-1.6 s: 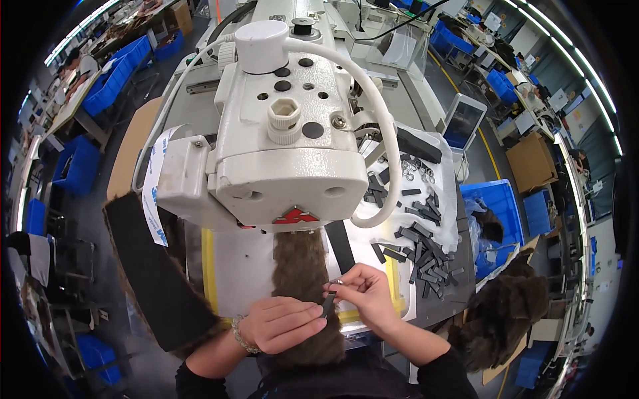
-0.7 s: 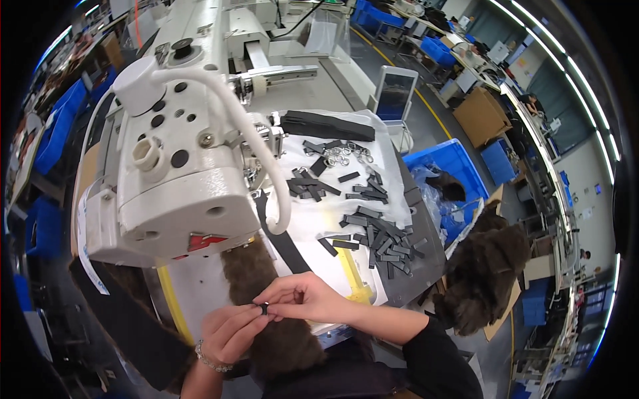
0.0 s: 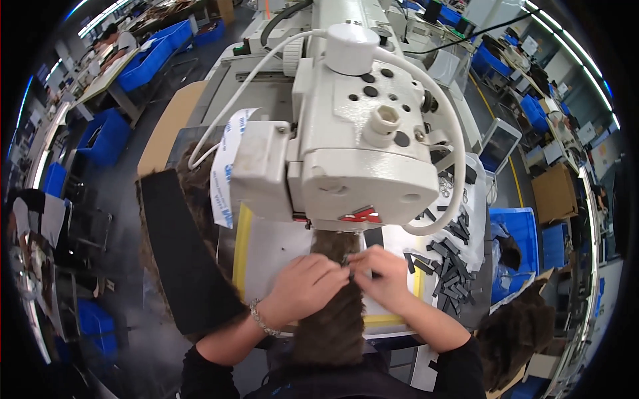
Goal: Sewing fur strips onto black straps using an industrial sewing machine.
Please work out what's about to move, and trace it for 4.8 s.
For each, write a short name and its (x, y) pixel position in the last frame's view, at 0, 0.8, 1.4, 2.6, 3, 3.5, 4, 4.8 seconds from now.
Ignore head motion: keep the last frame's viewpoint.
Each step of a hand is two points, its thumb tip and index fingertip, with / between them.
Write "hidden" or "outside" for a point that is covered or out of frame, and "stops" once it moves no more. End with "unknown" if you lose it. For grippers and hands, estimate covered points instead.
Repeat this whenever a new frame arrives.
small black tab with metal ring: (346, 262) (358, 238) (366, 240) (355, 237) stops
left hand: (338, 285)/(345, 273) (336, 265)/(339, 243) (340, 261)/(339, 230) (332, 251)/(338, 226) (330, 246)/(334, 229) (330, 247)/(331, 231) stops
right hand: (353, 270)/(353, 267) (352, 240)/(352, 234) (360, 240)/(361, 231) (348, 238)/(347, 229) (350, 239)/(349, 240) (350, 237)/(351, 228) (348, 235)/(354, 223) (348, 239)/(349, 229)

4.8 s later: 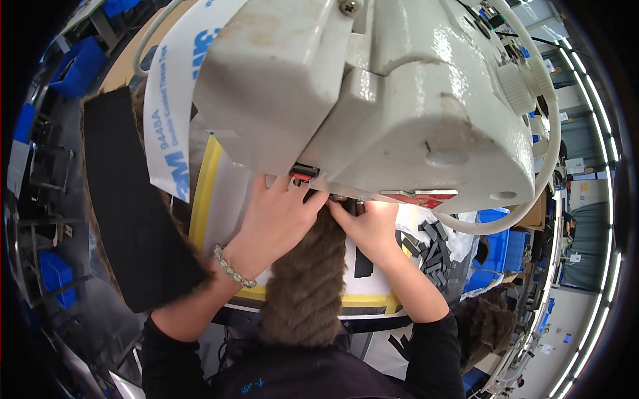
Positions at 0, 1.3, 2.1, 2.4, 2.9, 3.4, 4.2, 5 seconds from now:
brown fur strip with black backing: (307, 273) (307, 271) (310, 271) (311, 270) (314, 272) (314, 273) (312, 273) (312, 304)
small black tab with metal ring: (339, 201) (337, 198) (333, 199) (330, 197) hidden hidden hidden (320, 253)
left hand: (308, 204)/(315, 194) (309, 203)/(318, 188) (308, 211)/(322, 193) (306, 210)/(318, 192) (306, 208)/(320, 189) (310, 212)/(318, 191) (308, 218)/(315, 193) (302, 296)/(293, 224)
right hand: (333, 201)/(337, 188) (337, 196)/(339, 189) (338, 196)/(338, 187) (336, 201)/(335, 190) (335, 197)/(335, 191) (336, 198)/(336, 189) (335, 205)/(335, 203) (334, 273)/(324, 248)

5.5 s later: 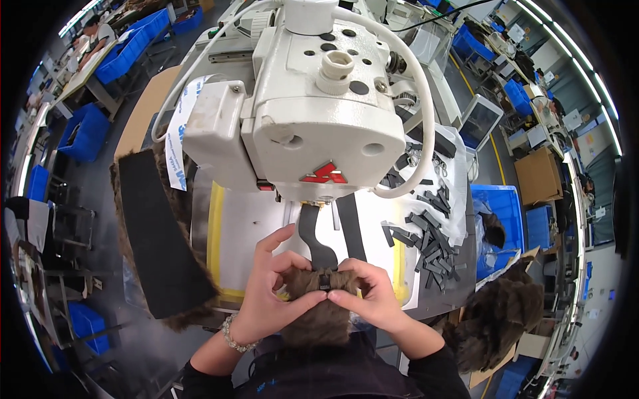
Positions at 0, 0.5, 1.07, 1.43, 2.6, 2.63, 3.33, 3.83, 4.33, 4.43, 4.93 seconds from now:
brown fur strip with black backing: (319, 309) (318, 315) (315, 321) (313, 310) (498, 311) (497, 311) (511, 311) stops
small black tab with metal ring: (324, 281) (322, 302) hidden hidden hidden hidden hidden hidden hidden hidden hidden
long black strap: (313, 237) (315, 251) (317, 268) (288, 273) (345, 227) (344, 227) (348, 226) (352, 226) (375, 229) (372, 232) (364, 237)
left hand: (322, 296)/(304, 254) (312, 282)/(285, 219) (313, 290)/(290, 219) (302, 300)/(278, 232) (341, 266)/(349, 257) (340, 265)/(346, 257) (340, 272)/(348, 262) (342, 273)/(349, 262) (342, 260)/(362, 238) (347, 264)/(370, 244) (344, 260)/(364, 241)
right hand: (328, 295)/(331, 284) (333, 281)/(325, 291) (321, 302)/(329, 294) (340, 302)/(341, 308) (543, 300)/(539, 299) (538, 300)/(535, 300) (394, 233)/(389, 218) (347, 197)/(353, 186) (377, 197)/(374, 202) (374, 198)/(370, 204) (368, 225)/(359, 223)

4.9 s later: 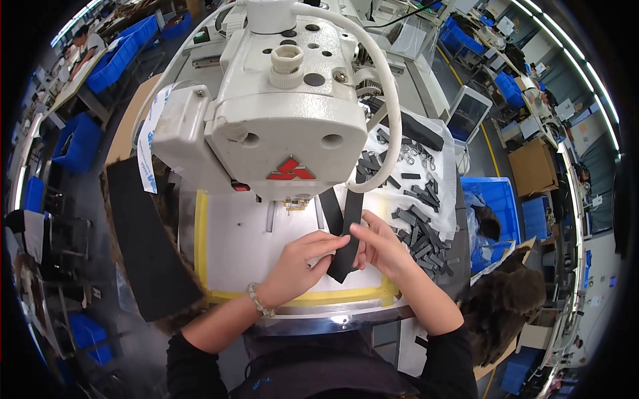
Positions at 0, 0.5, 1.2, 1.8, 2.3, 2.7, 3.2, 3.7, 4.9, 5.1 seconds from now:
left hand: (330, 259)/(349, 238) (328, 261)/(344, 246) (338, 268)/(342, 262) (337, 278)/(341, 274) (337, 281)/(343, 275) (337, 280)/(343, 274) (336, 282)/(343, 275) (336, 285)/(343, 276) (344, 276)/(351, 268) (346, 285)/(355, 280)
right hand: (353, 222)/(344, 220) (349, 250)/(351, 262) (347, 270)/(347, 267) (348, 278)/(347, 273) (348, 280)/(348, 276) (348, 281)/(348, 276) (347, 282)/(350, 278) (348, 282)/(351, 277) (367, 283)/(373, 264) (355, 275)/(346, 257)

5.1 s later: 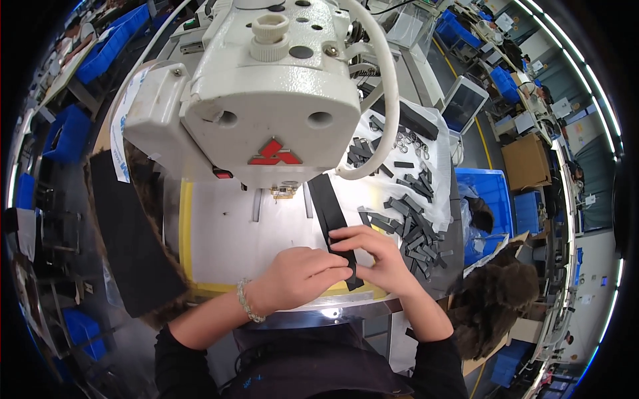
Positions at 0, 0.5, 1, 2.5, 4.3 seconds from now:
long black strap: (330, 219) (334, 220) (306, 235) (284, 199) hidden
left hand: (336, 277)/(345, 272) (313, 279)/(325, 272) (297, 290)/(310, 283) (289, 236)/(298, 216) unknown
right hand: (345, 267)/(336, 248) (356, 187)/(354, 174) (321, 202)/(310, 190) (364, 216)/(357, 200) (360, 216)/(355, 201)

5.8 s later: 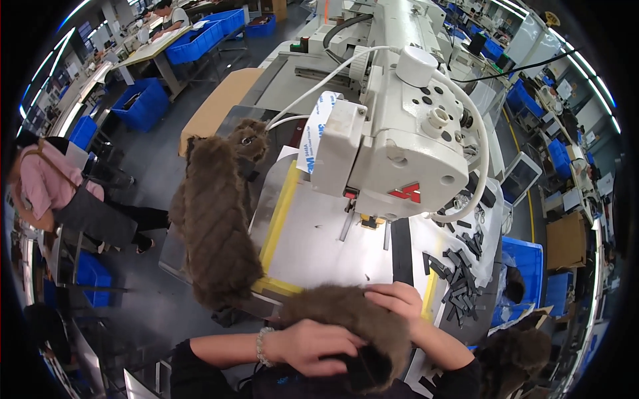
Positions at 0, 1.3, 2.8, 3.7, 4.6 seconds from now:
brown fur strip with black backing: (349, 324) (356, 320) (345, 291) stops
left hand: (348, 360)/(353, 346) (338, 295)/(348, 279) (347, 252)/(356, 240) (343, 242)/(350, 233) (343, 245)/(346, 241)
right hand: (371, 309)/(368, 289) (370, 295)/(357, 271) (373, 264)/(369, 245) (380, 258)/(378, 242) (381, 258)/(379, 248)

